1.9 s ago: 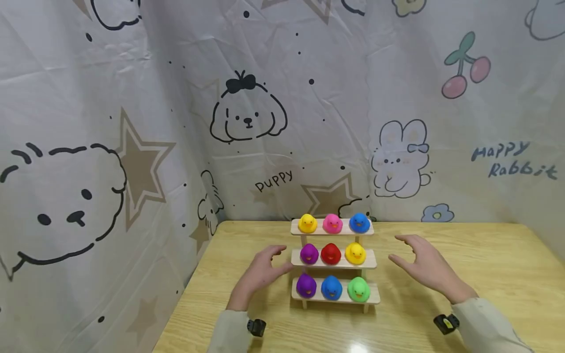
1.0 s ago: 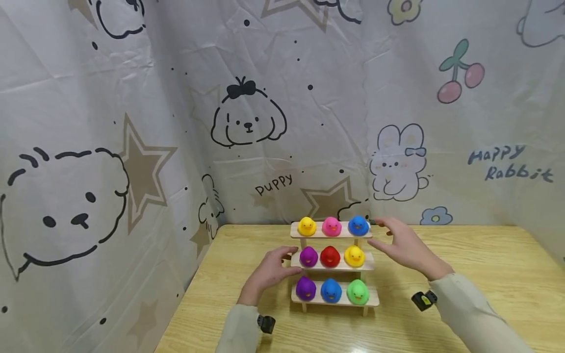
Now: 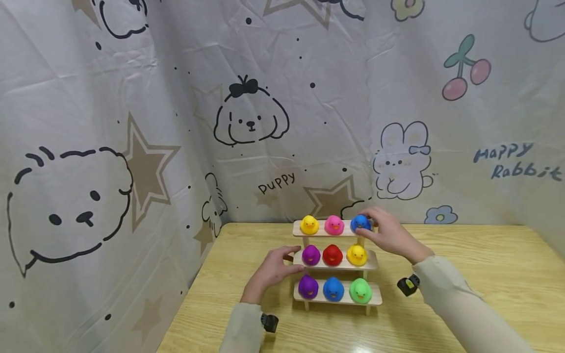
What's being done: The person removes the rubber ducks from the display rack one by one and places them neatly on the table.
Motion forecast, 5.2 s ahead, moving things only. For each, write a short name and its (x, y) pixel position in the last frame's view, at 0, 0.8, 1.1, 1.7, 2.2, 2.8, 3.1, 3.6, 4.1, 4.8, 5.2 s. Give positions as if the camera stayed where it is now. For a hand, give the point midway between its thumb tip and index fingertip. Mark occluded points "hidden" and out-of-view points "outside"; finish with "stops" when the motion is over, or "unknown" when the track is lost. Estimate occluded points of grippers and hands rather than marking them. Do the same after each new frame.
blue rubber duck: (361, 225) (393, 226) (400, 236) (400, 255) (396, 262) (392, 263) (389, 262) stops
right hand: (353, 224) (385, 226) (394, 237) (394, 256) (389, 261) (388, 262) (384, 262) (381, 260) (385, 258) (374, 253) (357, 252)

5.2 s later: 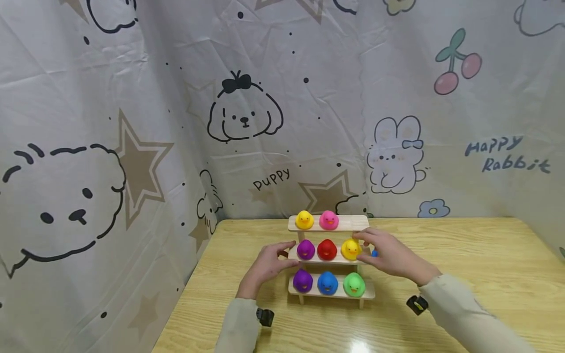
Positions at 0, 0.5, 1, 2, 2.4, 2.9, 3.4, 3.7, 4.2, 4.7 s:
yellow rubber duck: (351, 249) (351, 248) (354, 248) (385, 242) (397, 245) (402, 249) (403, 253) (403, 255) stops
right hand: (351, 246) (345, 246) (350, 246) (381, 241) (392, 242) (396, 246) (397, 250) (398, 251) stops

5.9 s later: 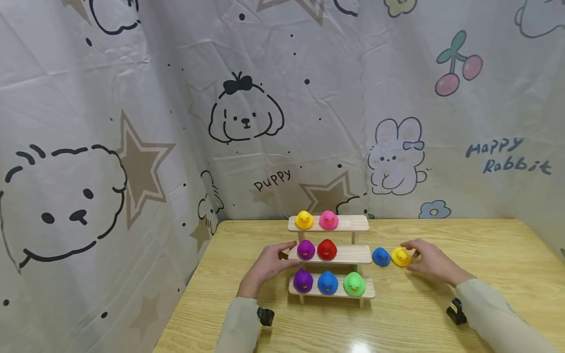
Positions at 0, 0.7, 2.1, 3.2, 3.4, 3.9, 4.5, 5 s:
green rubber duck: (354, 284) (354, 284) (355, 284) (361, 285) (368, 283) (386, 277) (403, 266) (412, 263)
right hand: (399, 256) (391, 265) (351, 284) (356, 284) (363, 282) (381, 276) (398, 265) (405, 260)

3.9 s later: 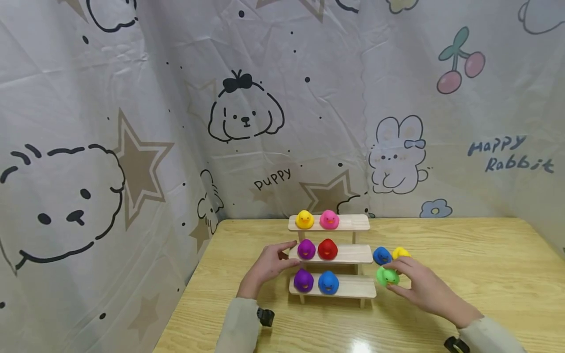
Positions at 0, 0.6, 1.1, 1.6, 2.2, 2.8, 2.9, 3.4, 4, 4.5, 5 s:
green rubber duck: (388, 277) (404, 266) (413, 263) (420, 260) stops
right hand: (383, 276) (400, 265) (407, 260) (414, 257) (419, 255) (417, 255) (417, 255) (417, 255) (421, 255) (413, 251) (394, 243)

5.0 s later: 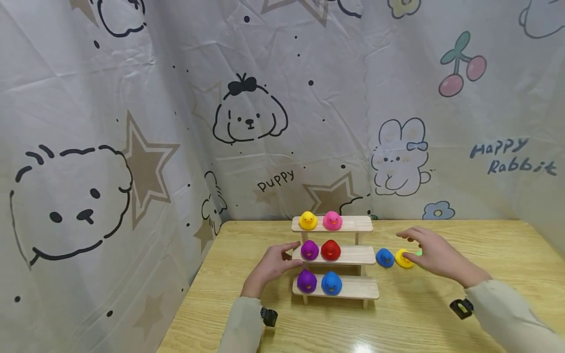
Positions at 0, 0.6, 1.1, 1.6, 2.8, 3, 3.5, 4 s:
pink rubber duck: (332, 221) (332, 221) (332, 221) (332, 221) (332, 221) (335, 222) (352, 221) (371, 225)
right hand: (396, 244) (370, 230) (356, 223) (342, 222) (329, 221) (332, 222) (347, 222) (366, 225)

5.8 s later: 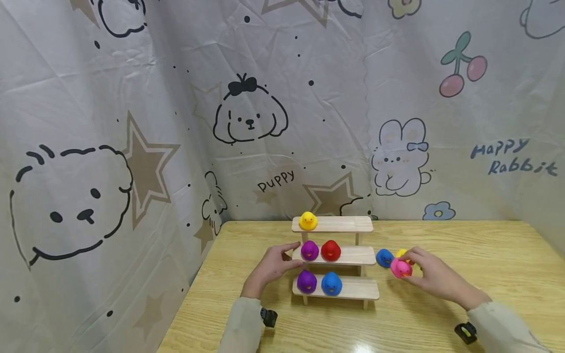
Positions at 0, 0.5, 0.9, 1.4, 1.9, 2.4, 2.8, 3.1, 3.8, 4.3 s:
pink rubber duck: (401, 268) (398, 278) (395, 280) (393, 282) stops
right hand: (397, 268) (393, 277) (390, 279) (388, 282) (387, 280) (386, 280) (387, 272) (377, 264) (349, 249) (332, 246)

